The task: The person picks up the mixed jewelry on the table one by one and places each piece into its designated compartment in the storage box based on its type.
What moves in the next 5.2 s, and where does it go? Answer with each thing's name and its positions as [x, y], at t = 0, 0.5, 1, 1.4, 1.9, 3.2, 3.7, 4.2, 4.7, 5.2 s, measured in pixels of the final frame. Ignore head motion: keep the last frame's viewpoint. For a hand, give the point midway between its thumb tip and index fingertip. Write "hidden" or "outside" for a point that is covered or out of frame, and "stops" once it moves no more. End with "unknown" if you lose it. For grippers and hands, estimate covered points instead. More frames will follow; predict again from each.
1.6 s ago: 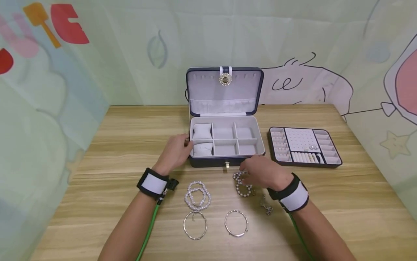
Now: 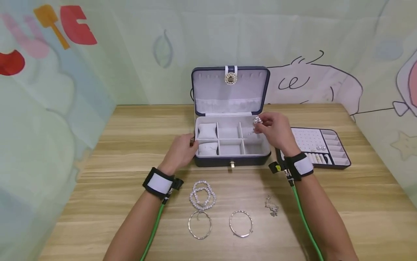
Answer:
pearl necklace with gold clasp: [256, 125] [251, 130] stops
coiled white bead bracelet: [203, 195] [203, 195] [203, 195] [203, 195] [203, 195] [203, 195] [204, 174] [233, 124] [229, 130] [228, 132]
right hand: [247, 124] [244, 129] [244, 133] [242, 133] [201, 181] [203, 196] [204, 179] [224, 132] stops

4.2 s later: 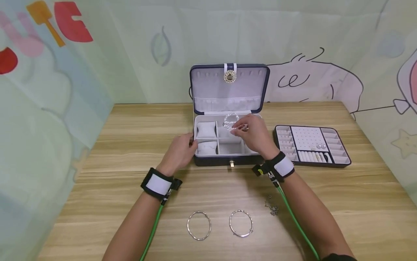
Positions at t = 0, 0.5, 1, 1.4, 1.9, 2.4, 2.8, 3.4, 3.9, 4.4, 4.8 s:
coiled white bead bracelet: [232, 123] [229, 129] stops
silver bangle: [199, 225] [199, 225] [199, 225] [199, 225] [199, 225] [199, 225] [202, 224] [202, 213] [223, 156] [231, 147] [230, 148]
right hand: [224, 131] [225, 133] [226, 133] [218, 138] [209, 154] [193, 205] [193, 210] [193, 201] [219, 146] [229, 142] [226, 142]

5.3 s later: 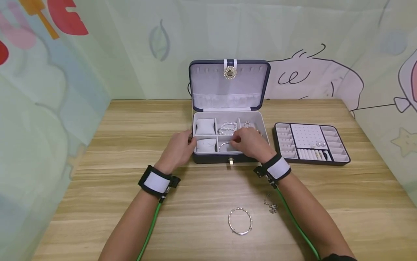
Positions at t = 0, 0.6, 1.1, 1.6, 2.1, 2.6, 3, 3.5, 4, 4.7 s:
silver bangle: [240, 221] [240, 221] [240, 221] [238, 218] [236, 193] [256, 137] [253, 142] [253, 145] stops
right hand: [223, 143] [220, 157] [220, 208] [225, 205] [224, 183] [254, 131] [251, 136] [247, 141] [245, 144] [250, 160]

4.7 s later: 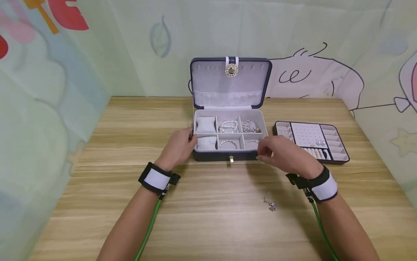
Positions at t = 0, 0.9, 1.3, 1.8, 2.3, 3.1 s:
thin silver chain with pendant: [270, 202] [270, 202] [268, 196] [252, 175] [246, 151] [249, 107]
left hand: [189, 138] [188, 138] [188, 138] [188, 138] [188, 137] [186, 98]
right hand: [251, 158] [258, 182] [254, 178] [243, 167] [239, 143] [242, 92]

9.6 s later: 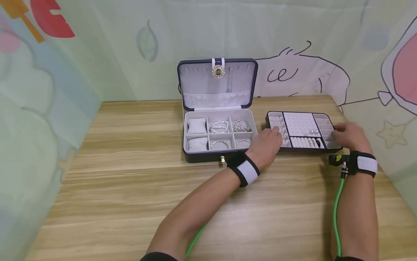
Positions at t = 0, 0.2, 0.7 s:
navy divided jewelry tray: [304, 131] [303, 127] [275, 118]
left hand: [267, 142] [266, 139] [237, 135]
right hand: [325, 130] [324, 126] [299, 117]

